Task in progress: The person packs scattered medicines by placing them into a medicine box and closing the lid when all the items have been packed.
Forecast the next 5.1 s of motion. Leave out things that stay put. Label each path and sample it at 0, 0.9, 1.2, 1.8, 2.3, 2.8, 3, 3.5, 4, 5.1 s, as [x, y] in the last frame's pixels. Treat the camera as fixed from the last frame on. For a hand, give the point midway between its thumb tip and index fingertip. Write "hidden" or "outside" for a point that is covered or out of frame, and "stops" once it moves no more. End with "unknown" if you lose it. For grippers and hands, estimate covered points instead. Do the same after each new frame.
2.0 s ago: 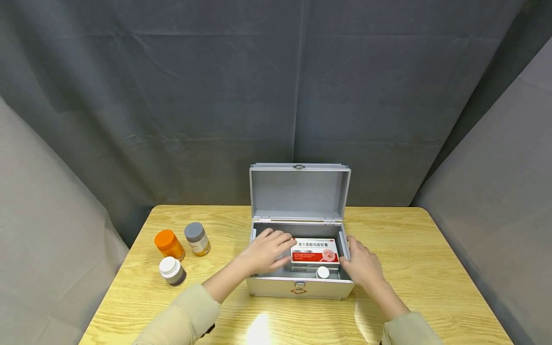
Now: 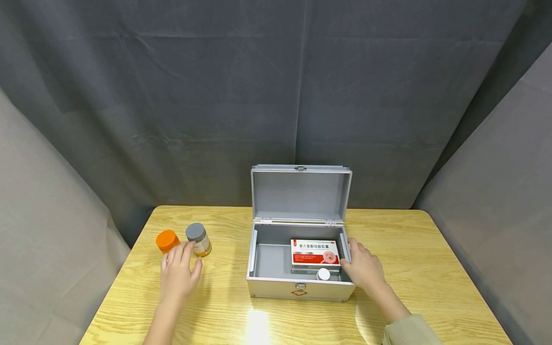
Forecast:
dark bottle with white cap: hidden [175, 270] [174, 270] [175, 270] [175, 271] [179, 273] [181, 273] [191, 265] [206, 254] [248, 237]
left hand: [208, 249] [187, 258] [183, 259] [184, 260] [185, 260] [188, 262] [190, 262] [200, 255] [215, 243] [257, 226]

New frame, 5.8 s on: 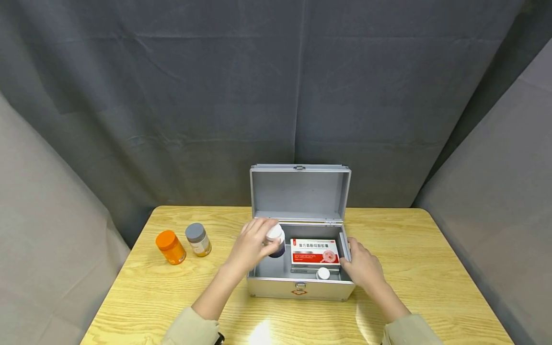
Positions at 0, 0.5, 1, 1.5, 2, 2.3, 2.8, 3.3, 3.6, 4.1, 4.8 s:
dark bottle with white cap: [275, 241] [286, 249] [296, 259] [303, 264] [306, 269] stops
left hand: [286, 230] [299, 238] [309, 247] [315, 255] [318, 263] [317, 265] [317, 270] [316, 271] [315, 271] [315, 271] [315, 256]

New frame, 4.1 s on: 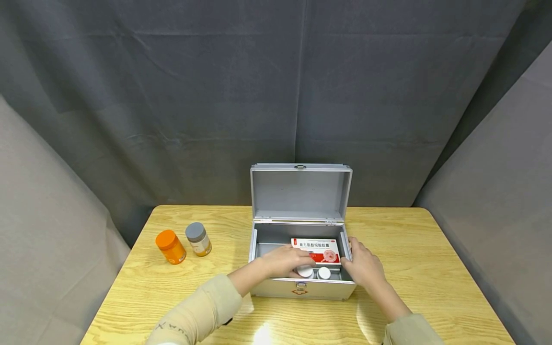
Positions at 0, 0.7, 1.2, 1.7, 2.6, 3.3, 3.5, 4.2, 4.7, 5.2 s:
clear bottle with gray cap: [198, 239] [198, 239] [198, 239] [198, 239] hidden [200, 239] [200, 239] [200, 239] [203, 240] [211, 239]
left hand: [316, 271] [316, 256] [306, 243] [273, 224] [227, 216] [213, 222] [212, 224] [212, 224] [215, 225] [222, 225]

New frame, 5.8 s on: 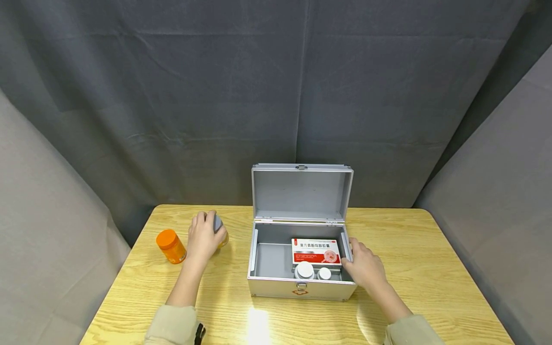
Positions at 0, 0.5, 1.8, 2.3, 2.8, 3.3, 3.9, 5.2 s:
clear bottle with gray cap: [217, 231] [223, 225] [260, 221] [271, 226] [277, 231] [279, 238] [279, 243] [278, 246]
left hand: [229, 217] [236, 212] [272, 210] [284, 214] [290, 219] [293, 225] [294, 231] [292, 236]

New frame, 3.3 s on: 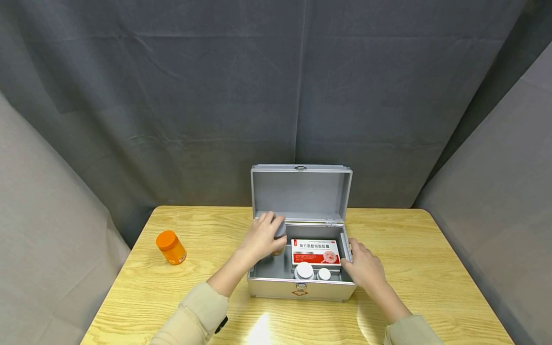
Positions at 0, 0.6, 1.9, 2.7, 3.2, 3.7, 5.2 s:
left hand: [292, 226] [293, 231] [292, 236] [292, 236] [292, 231] [283, 224] [216, 216]

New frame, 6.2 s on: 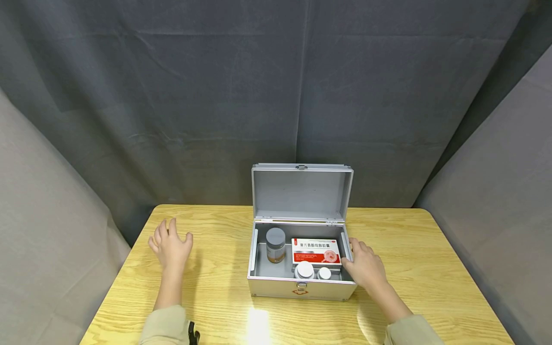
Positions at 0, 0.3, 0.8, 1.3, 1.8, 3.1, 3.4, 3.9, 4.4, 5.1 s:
orange medicine bottle: [171, 245] [171, 245] [172, 243] [173, 244] [172, 244] [190, 233] [197, 228] [209, 223] [223, 222] [243, 224]
left hand: [193, 225] [192, 227] [186, 230] [183, 232] [183, 232] [201, 221] [209, 216] [221, 212] [233, 211] [254, 212]

